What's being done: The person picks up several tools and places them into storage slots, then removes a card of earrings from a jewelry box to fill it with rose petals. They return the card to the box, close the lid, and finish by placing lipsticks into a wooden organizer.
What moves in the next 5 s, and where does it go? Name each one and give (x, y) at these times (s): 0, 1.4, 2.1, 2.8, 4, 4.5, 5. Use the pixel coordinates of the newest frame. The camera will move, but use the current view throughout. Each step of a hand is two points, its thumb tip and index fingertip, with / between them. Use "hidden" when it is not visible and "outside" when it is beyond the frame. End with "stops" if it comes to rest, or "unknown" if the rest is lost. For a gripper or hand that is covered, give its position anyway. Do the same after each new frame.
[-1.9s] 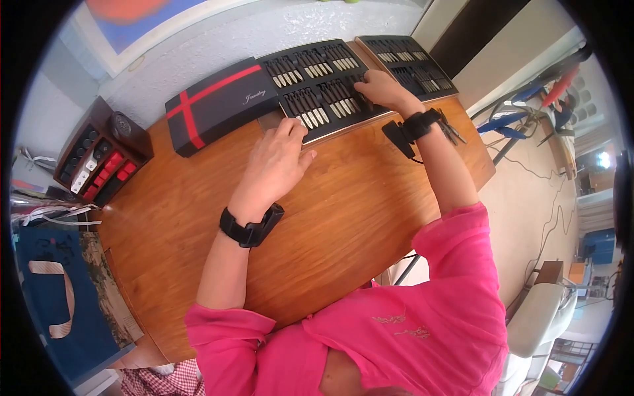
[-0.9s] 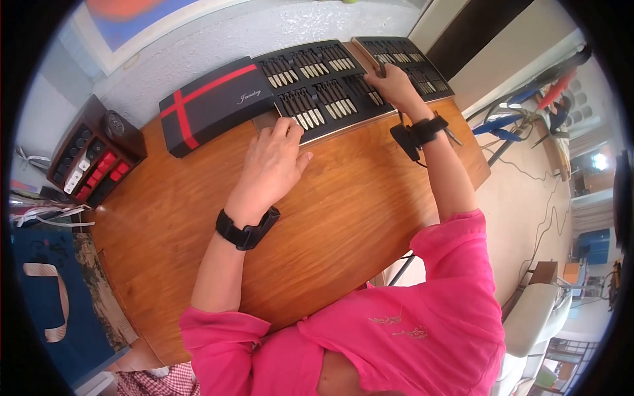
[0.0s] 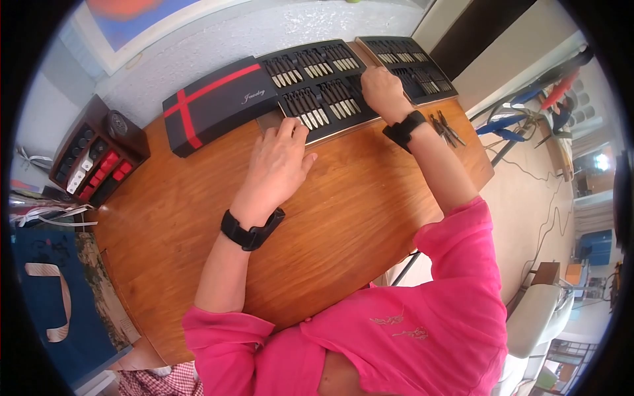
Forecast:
bunch of dark metal tools: hidden (386, 103) (403, 136) (395, 141) (405, 147) stops
left hand: (310, 154)/(302, 135) (318, 148)/(309, 133) (345, 179)/(336, 165) (344, 180)/(333, 166) stops
right hand: (370, 82)/(373, 78) (380, 95)/(384, 106) (394, 135)/(396, 132) (389, 125)/(387, 125) (424, 156)/(425, 147) (416, 150)/(415, 144) (417, 155)/(414, 145)

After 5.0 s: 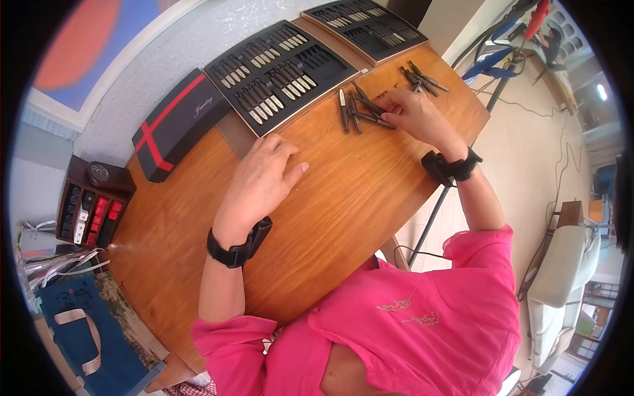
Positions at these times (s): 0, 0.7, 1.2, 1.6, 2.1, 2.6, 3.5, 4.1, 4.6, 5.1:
bunch of silver-handled dark tools: (260, 102) (260, 102) (260, 102) (260, 102) (256, 100) (252, 102) (247, 101) (247, 100) (243, 100) (241, 100)
left hand: (301, 164)/(290, 151) (285, 156)/(280, 147) (240, 136)/(239, 120) (245, 138)/(243, 126) (246, 139)/(244, 128) (251, 140)/(247, 132) (254, 142)/(249, 134) (256, 142)/(251, 135) (258, 143)/(251, 137) (261, 141)/(257, 128)
right hand: (388, 114)/(383, 104) (388, 100)/(384, 93) (282, 86)/(281, 73) (263, 104)/(270, 98) (259, 100)/(270, 83) (254, 103)/(265, 92) (248, 106)/(260, 95) stops

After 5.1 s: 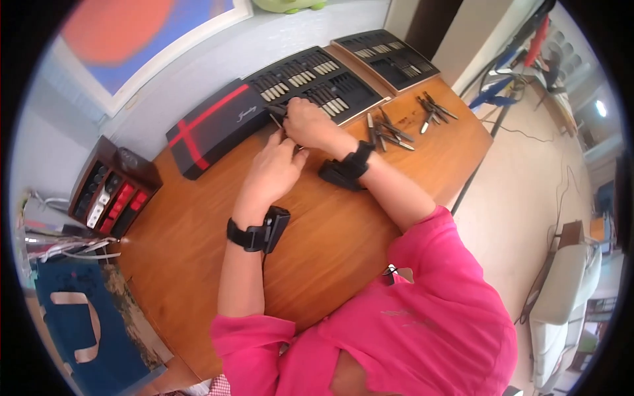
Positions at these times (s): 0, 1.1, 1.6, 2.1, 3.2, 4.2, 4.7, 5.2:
bunch of silver-handled dark tools: (279, 114) (303, 85) (382, 147) (364, 169) (366, 174) stops
left hand: (304, 149)/(298, 138) (304, 153)/(293, 140) (312, 142)/(301, 133) (348, 191)/(335, 170) (348, 197)/(341, 169) (348, 199)/(348, 171) (344, 196)/(344, 168) (311, 165)/(304, 129)
right hand: (286, 119)/(295, 112) (296, 80)/(292, 87) (386, 160)/(392, 153) (374, 181)/(380, 159) (398, 164)/(391, 162) (389, 176)/(379, 152) (394, 167)/(381, 152) (390, 183)/(384, 174)

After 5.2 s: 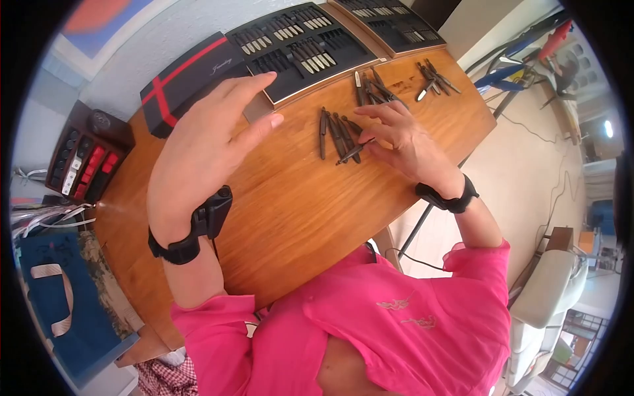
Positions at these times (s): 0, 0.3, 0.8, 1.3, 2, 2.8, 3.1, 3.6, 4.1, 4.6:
black box lid with red ribbon: (188, 79) (188, 79) (188, 79) (192, 80) (189, 124) (252, 237) (244, 246) (172, 188) (203, 144) (202, 158)
black jewelry box base with rose petals: hidden hidden hidden (199, 96) (199, 144) (259, 240) (257, 239) stops
left hand: (271, 117)/(268, 76) (272, 119)/(267, 81) (104, 70)/(110, 54) (146, 103)/(154, 103) (142, 145)/(151, 141) (202, 278)/(189, 241) (196, 296)/(174, 251) (108, 250)/(99, 220) (148, 156)/(153, 179) (186, 241)/(152, 194)
right hand: (373, 149)/(367, 138) (371, 137)/(364, 124) (374, 98)/(367, 74) (224, 59)/(222, 52) (212, 113)/(226, 109) (322, 239)/(315, 202) (332, 252)/(314, 202) (256, 196)/(260, 113) (253, 88)/(261, 88) (273, 151)/(267, 104)

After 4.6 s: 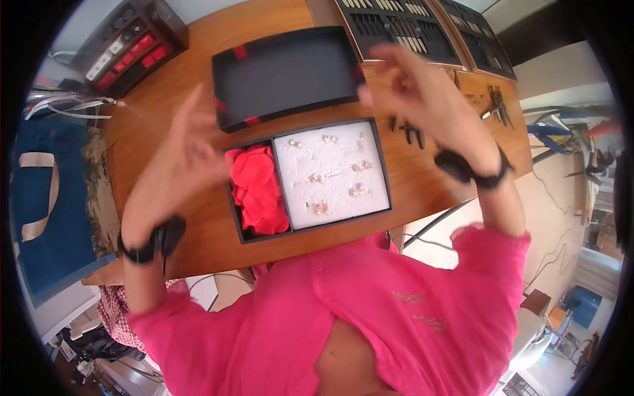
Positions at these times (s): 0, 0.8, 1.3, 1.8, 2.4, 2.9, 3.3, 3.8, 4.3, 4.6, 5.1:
white earring card: (331, 173) (331, 173) (331, 173) (334, 170) (338, 171) (335, 153) (295, 107) (267, 98) (252, 103) (256, 104) (153, 78)
pearl earrings: (295, 144) (295, 144) (295, 144) (295, 144) (300, 127) (305, 109) (246, 61) (231, 65) (223, 65) (217, 65) (242, 47)
pearl earrings: (330, 139) (330, 139) (330, 139) (333, 132) (334, 132) (346, 105) (302, 56) (274, 58) (214, 45) (188, 42) (157, 42)
left hand: (229, 159)/(199, 96) (267, 246)/(230, 152) (291, 239)/(295, 221) (291, 238)/(293, 218) (301, 152)/(305, 123) (298, 94)/(308, 93) (236, 81)/(258, 66) (221, 91)/(236, 67) (211, 90)/(227, 63) (211, 92)/(228, 68) (118, 96)/(127, 85)
right hand: (372, 100)/(377, 55) (401, 196)/(388, 131) (353, 135)/(353, 129) (353, 134)/(352, 129) (361, 139)/(360, 132) (368, 114)/(368, 94) (343, 61)/(332, 43) (307, 54)/(303, 33) (227, 68)/(229, 59) (223, 69)/(227, 54) (241, 40)/(248, 42)

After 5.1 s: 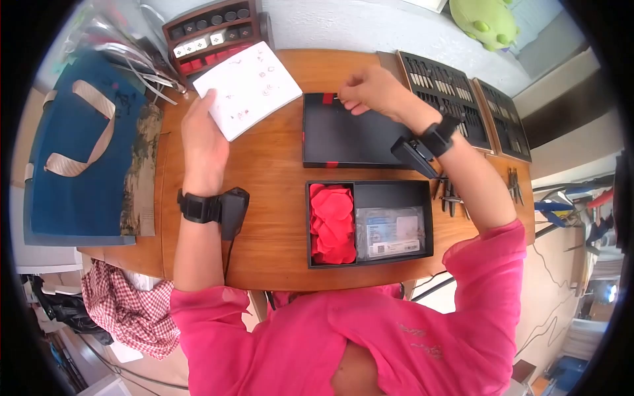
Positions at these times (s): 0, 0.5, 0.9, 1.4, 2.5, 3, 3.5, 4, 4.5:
white earring card: (248, 90) (255, 93) (257, 94) (257, 95) (335, 135) (331, 141) (331, 142) (333, 145) (235, 89)
pearl earrings: (337, 98) (315, 110) (311, 113) (309, 114) hidden hidden hidden hidden (305, 111)
pearl earrings: (262, 57) (270, 61) (273, 62) (273, 63) (349, 101) (351, 106) (352, 110) (354, 115) (342, 111)
left hand: (212, 90)/(221, 83) (216, 91)/(226, 84) (219, 90)/(228, 84) (219, 92)/(228, 86) (298, 111)/(309, 93) (307, 115)/(310, 95) (307, 114)/(310, 98) (309, 115)/(312, 99) (198, 85)/(203, 79)
right hand: (339, 92)/(342, 95) (319, 108)/(319, 110) (321, 108)/(319, 109) (320, 117)/(319, 116) (364, 115)/(364, 95) (358, 116)/(363, 104) (355, 118)/(362, 108) (359, 122)/(364, 111) (350, 115)/(347, 110)

